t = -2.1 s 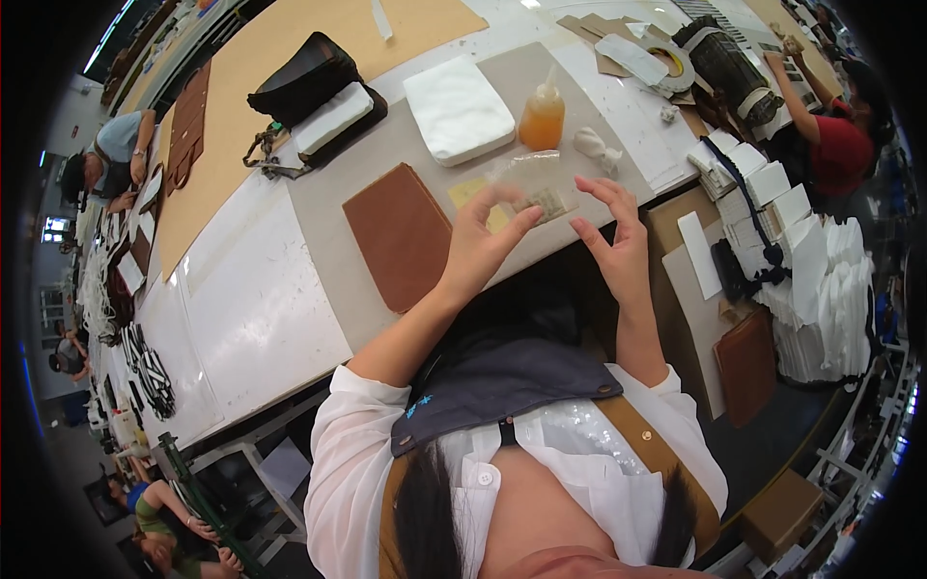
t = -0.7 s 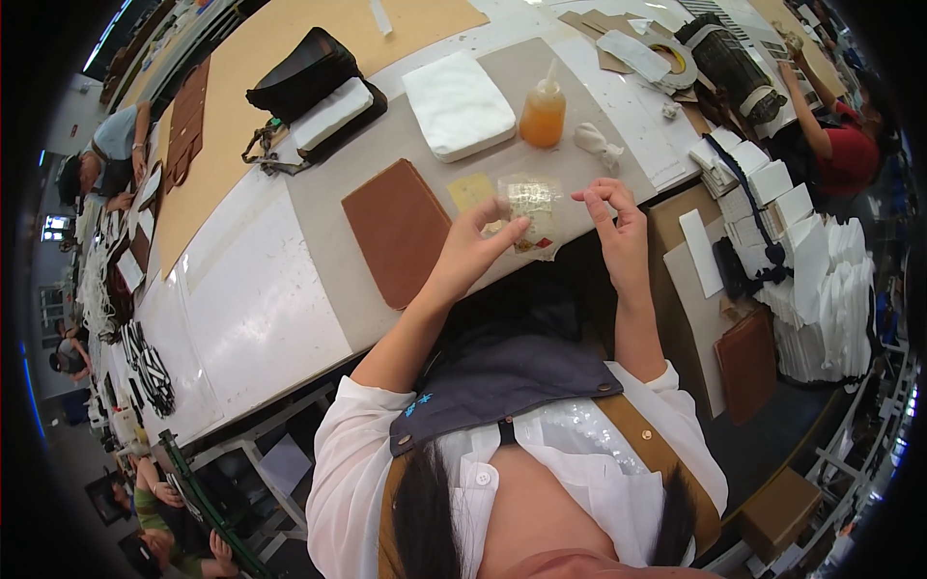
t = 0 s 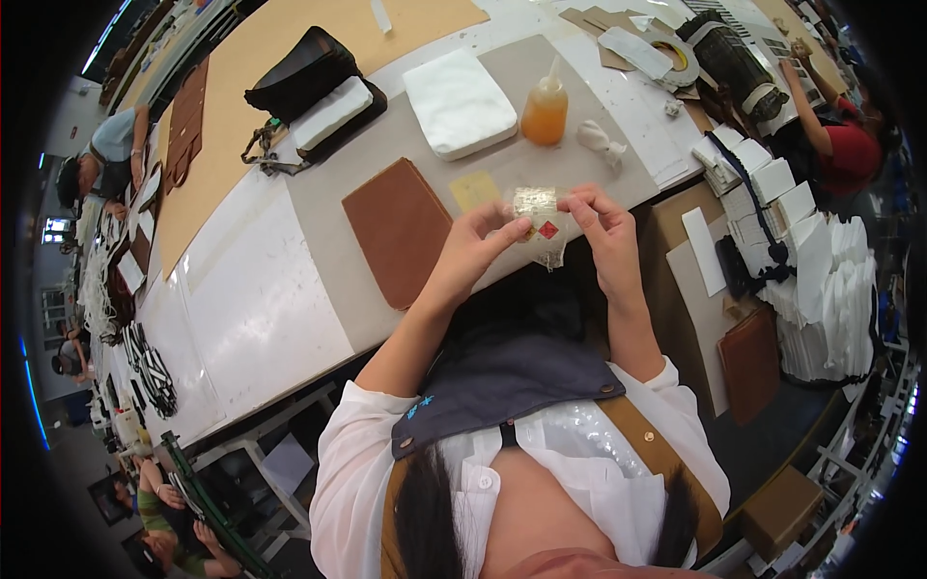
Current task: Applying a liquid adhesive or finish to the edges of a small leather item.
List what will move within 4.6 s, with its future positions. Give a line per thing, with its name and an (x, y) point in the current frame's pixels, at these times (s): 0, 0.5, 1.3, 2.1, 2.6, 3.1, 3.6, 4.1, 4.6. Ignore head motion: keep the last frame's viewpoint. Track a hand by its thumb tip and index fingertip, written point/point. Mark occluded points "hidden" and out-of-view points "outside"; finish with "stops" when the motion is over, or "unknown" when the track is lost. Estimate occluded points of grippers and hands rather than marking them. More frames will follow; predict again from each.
white printed label with red and yellow hazard symbols: (536, 211) (524, 194) (520, 195) hidden hidden hidden (519, 210) (484, 210) (422, 223)
piece of clear yellowish tape: (539, 227) (529, 207) (526, 212) (529, 205) (535, 206) (536, 202) (538, 204) (553, 194) (556, 189)
left hand: (527, 221)/(529, 219) (512, 206)/(515, 206) (507, 203)/(513, 200) (518, 223)/(520, 221) (530, 217)/(525, 208) (522, 217)/(526, 209) (502, 208)/(508, 210) (444, 216)/(449, 217) (391, 226)/(399, 226)
right hand: (570, 205)/(562, 208) (568, 215)/(557, 218) (556, 228)/(552, 217) (560, 204)/(563, 203) (543, 214)/(541, 211) (540, 217)/(542, 212) (567, 200)/(563, 193) (601, 192)/(594, 185) (607, 183)/(598, 174)

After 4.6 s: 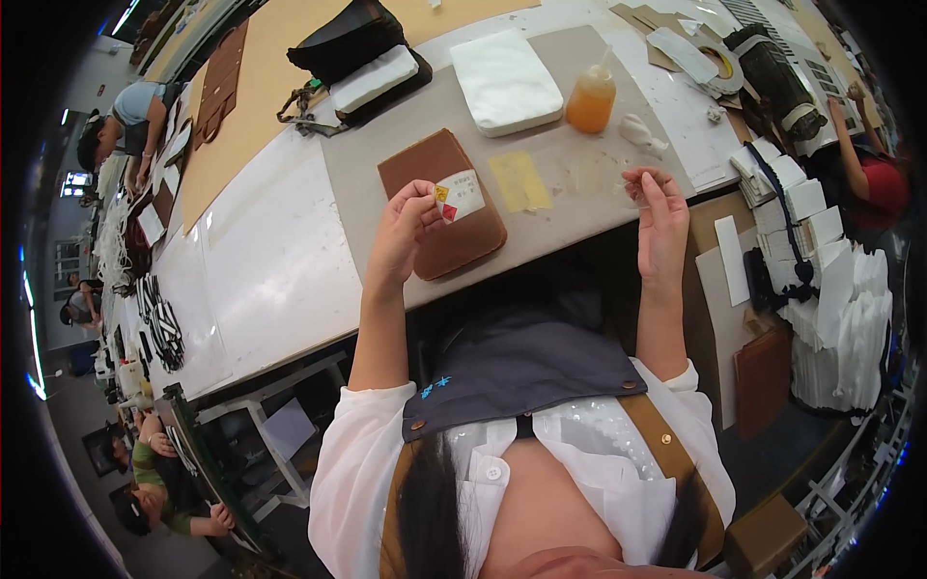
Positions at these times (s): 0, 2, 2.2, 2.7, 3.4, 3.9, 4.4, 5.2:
white printed label with red and yellow hazard symbols: (459, 195) (539, 180) stops
piece of clear yellowish tape: (597, 177) hidden (635, 184) (572, 179) (546, 172) (526, 164) (520, 175) (537, 197)
left hand: (427, 194)/(435, 195) (523, 174)/(528, 155) (527, 163)/(528, 142) (534, 183)/(546, 177) (498, 174)/(496, 172) (530, 178)/(537, 166) (535, 183)/(536, 167) (539, 196)/(538, 193)

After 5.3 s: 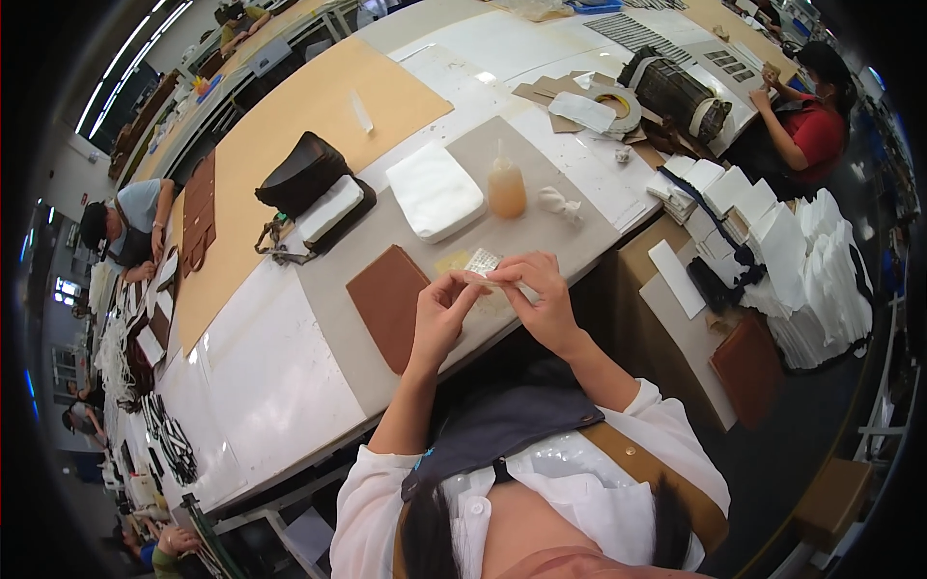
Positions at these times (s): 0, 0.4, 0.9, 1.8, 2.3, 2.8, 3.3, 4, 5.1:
piece of clear yellowish tape: (488, 288) (477, 280) (485, 280) (293, 382) (296, 380) (299, 388) (299, 388) (302, 394) (292, 396)
left hand: (475, 280)/(479, 279) (459, 279)/(466, 268) (470, 284)/(469, 272) (271, 396)/(254, 402) (292, 388)/(286, 387) (293, 402)/(291, 398) (314, 403)/(298, 392) (292, 398)/(283, 392) (518, 206)/(487, 173)
right hand: (502, 286)/(490, 274) (502, 290)/(475, 273) (487, 288)/(486, 285) (507, 282)/(498, 274) (506, 287)/(497, 283) (492, 292)/(483, 288) (493, 294)/(482, 290) (527, 273)/(519, 266) (532, 225)/(539, 202)

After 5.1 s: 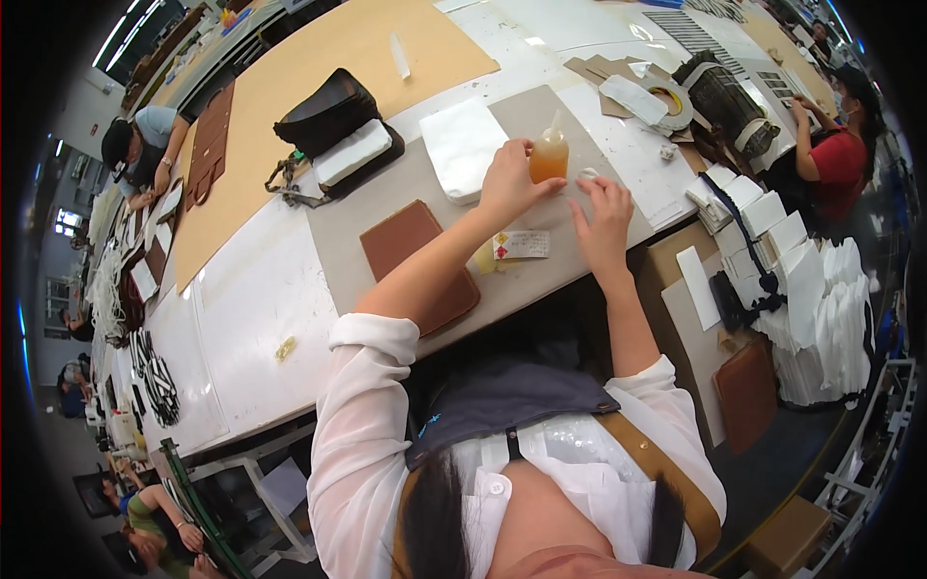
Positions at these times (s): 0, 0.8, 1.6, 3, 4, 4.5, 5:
squeeze bottle of amber liquid: (549, 158) (566, 172) (549, 182) (550, 188) (551, 188) (554, 187) (549, 179)
crumpled white rag: (589, 177) (592, 179) (565, 171) (569, 187) (574, 190) (566, 202) (573, 180)
left hand: (556, 181)/(530, 141) (548, 188)/(527, 144) (544, 199)/(532, 163) (541, 200)/(531, 172) stops
right hand: (569, 204)/(580, 182) (584, 171)/(583, 161) (570, 194)/(569, 175) (558, 217)/(569, 188) (553, 216)/(570, 184) (552, 228)/(561, 199) (559, 208)/(569, 178)

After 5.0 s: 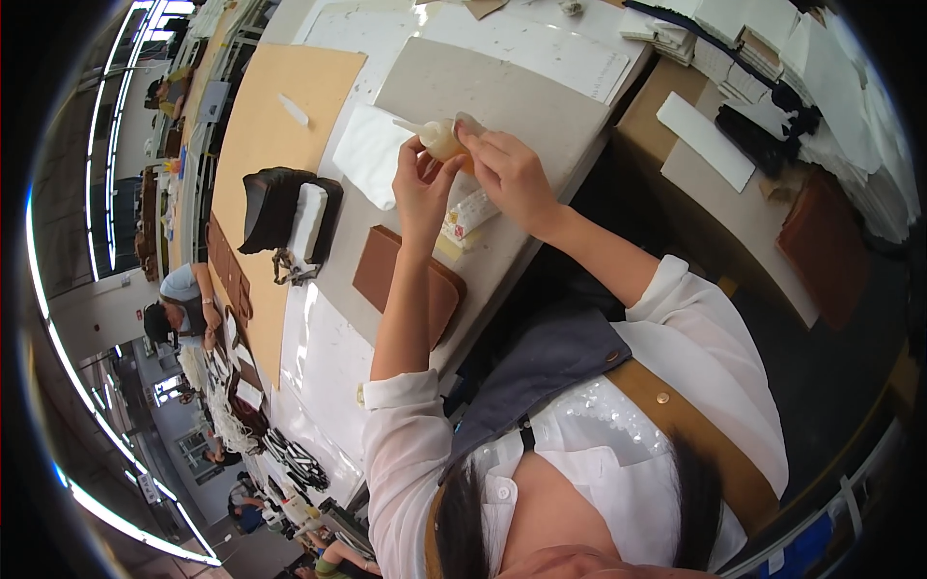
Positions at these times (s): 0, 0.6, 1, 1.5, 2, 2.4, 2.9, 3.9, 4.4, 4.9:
crumpled white rag: (468, 123) (480, 136) (493, 122) (495, 139) (496, 150) (480, 139) (471, 128) (488, 149) (489, 149) (529, 98)
right hand: (481, 156)/(463, 125) (490, 172)/(471, 139) (500, 150)/(488, 121) (506, 155)/(491, 137) (512, 165)/(494, 148) (497, 166)/(472, 141) (488, 160)/(470, 126) (509, 170)/(490, 153) (503, 169)/(488, 151) (527, 121)/(520, 102)

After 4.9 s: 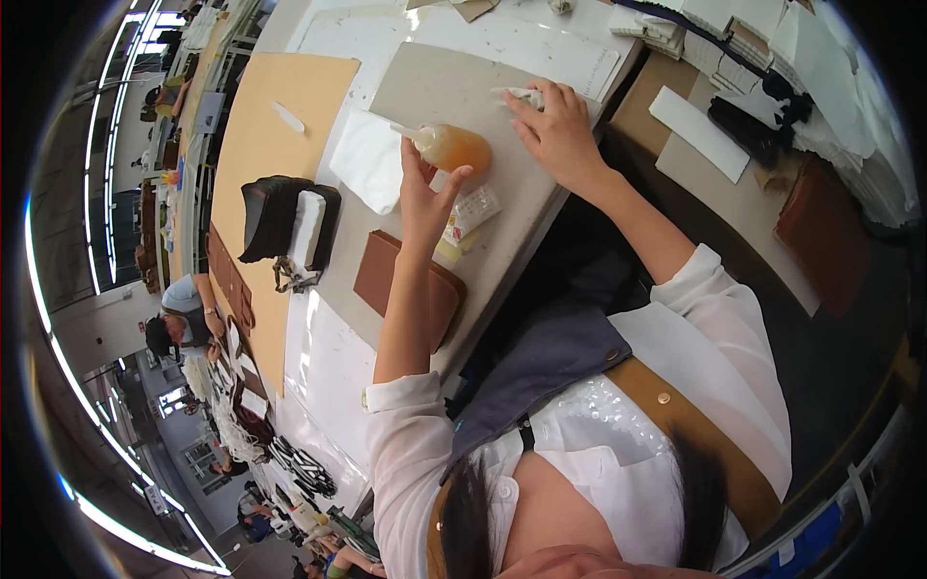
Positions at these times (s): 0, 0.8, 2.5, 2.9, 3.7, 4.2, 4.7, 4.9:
squeeze bottle of amber liquid: (452, 149) (431, 160) (431, 171) (436, 177) (432, 174) (428, 170) (424, 171) (424, 177)
left hand: (464, 162)/(431, 129) (428, 179)/(409, 145) (438, 191)/(410, 155) (436, 194)/(416, 160) (417, 181)/(421, 159) (434, 178)/(417, 155) (420, 178)/(409, 156) (403, 178)/(416, 161)
right hand: (520, 122)/(512, 103) (469, 178)/(488, 137) (479, 177)/(480, 161) (488, 161)/(487, 162) (482, 164)/(482, 158) (481, 160)/(482, 159) (505, 129)/(498, 122) (474, 168)/(464, 149)

